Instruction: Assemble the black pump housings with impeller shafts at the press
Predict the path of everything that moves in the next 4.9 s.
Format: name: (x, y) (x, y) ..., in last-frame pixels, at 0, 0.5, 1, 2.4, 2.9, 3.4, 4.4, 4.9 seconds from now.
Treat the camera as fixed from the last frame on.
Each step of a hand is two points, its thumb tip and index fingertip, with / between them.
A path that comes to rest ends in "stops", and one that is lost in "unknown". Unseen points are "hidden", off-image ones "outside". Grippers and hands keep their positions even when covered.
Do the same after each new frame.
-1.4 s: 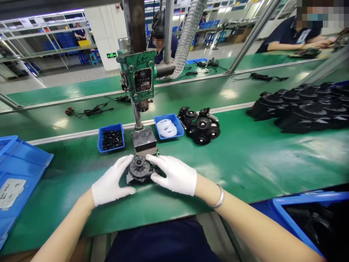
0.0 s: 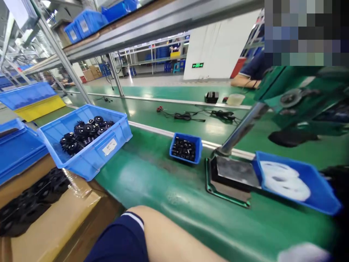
black impeller with shaft: hidden hidden hidden hidden (331, 233) (231, 205) (237, 209) (236, 213)

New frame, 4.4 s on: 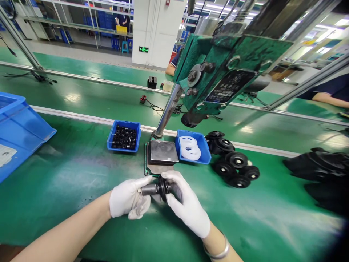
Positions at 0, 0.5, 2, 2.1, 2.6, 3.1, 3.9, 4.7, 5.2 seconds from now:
black impeller with shaft: (158, 189) (157, 192) (160, 195) (160, 196) (164, 194) (162, 193) (159, 196) (170, 184) (163, 193)
left hand: (150, 175)/(151, 207) (150, 174)/(145, 217) (162, 198)/(160, 190) (158, 191)/(157, 192) (157, 194)/(164, 193) (155, 194)/(155, 188) (155, 204)/(150, 197) (156, 185)/(153, 173) (161, 191)/(155, 183)
right hand: (168, 193)/(163, 178) (163, 198)/(163, 186) (162, 196)/(167, 189) (159, 198)/(166, 190) (168, 190)/(168, 186) (165, 192)/(168, 186) (169, 205)/(168, 193) (178, 183)/(165, 182) (170, 188)/(159, 195)

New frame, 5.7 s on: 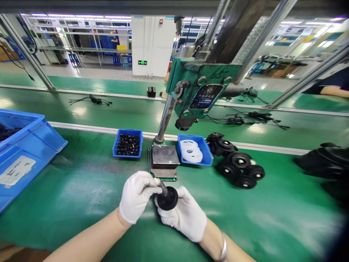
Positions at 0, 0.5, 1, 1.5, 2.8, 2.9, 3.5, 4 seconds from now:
black impeller with shaft: (166, 195) (172, 192) (177, 189) (170, 195) (178, 191) (177, 191) (172, 191) (172, 189)
left hand: (158, 185)/(155, 188) (133, 119)/(133, 126) (153, 155)/(164, 145) (160, 187)/(159, 190) (153, 177)/(159, 167) (155, 181)/(162, 170) (168, 192)/(166, 180) (164, 188)/(162, 182)
right hand: (172, 192)/(159, 195) (179, 188)/(171, 196) (183, 186)/(175, 192) (169, 197)/(173, 191) (187, 194)/(181, 184) (186, 193)/(179, 183) (179, 193)/(175, 183) (179, 191)/(178, 185)

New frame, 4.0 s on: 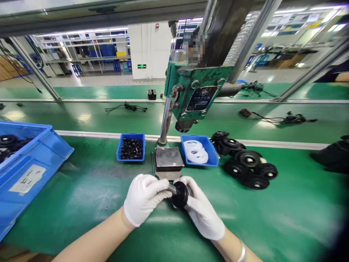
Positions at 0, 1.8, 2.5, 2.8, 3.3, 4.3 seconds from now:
black impeller with shaft: (177, 193) hidden (185, 187) (182, 188) (178, 191) (179, 190)
small black shaft cap: hidden hidden (163, 175) (154, 175) (159, 184) (161, 182)
left hand: (168, 192)/(166, 186) (124, 142)/(122, 140) (160, 173)/(159, 170) (152, 168)/(157, 172) (159, 176)/(160, 179) (167, 194)/(162, 167)

